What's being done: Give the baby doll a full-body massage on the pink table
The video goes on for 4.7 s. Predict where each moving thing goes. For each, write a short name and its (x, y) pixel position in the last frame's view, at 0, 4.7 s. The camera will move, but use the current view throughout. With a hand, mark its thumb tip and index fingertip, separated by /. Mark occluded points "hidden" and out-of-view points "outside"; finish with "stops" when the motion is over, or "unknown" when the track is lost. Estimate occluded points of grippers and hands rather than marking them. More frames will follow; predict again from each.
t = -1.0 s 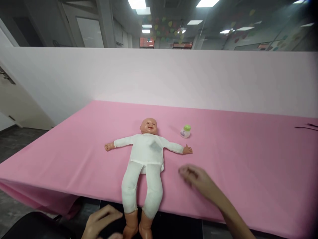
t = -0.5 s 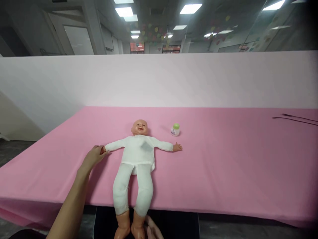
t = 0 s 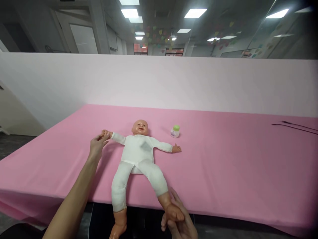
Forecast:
left hand: (111, 134)/(109, 134) (122, 134)/(119, 134)

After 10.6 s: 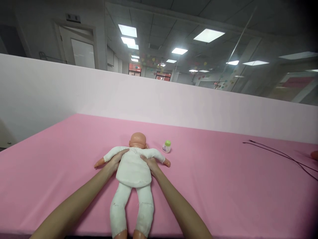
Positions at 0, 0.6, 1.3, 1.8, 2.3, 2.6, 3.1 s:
right hand: (141, 154)/(140, 149) (140, 165)/(140, 157) (170, 147)/(166, 139) (156, 148)/(156, 140) (127, 163)/(132, 140) (126, 160)/(133, 140) (141, 152)/(139, 151)

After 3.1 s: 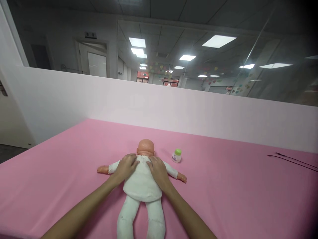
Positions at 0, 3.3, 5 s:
right hand: (149, 160)/(148, 159) (152, 170)/(149, 166) (153, 167)/(150, 162)

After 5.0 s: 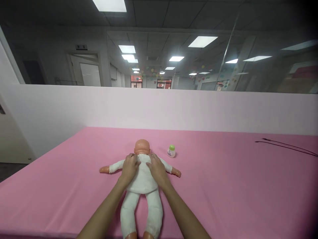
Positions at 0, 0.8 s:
left hand: (137, 163)/(138, 161) (135, 177)/(137, 178)
right hand: (149, 164)/(147, 160) (148, 175)/(145, 174)

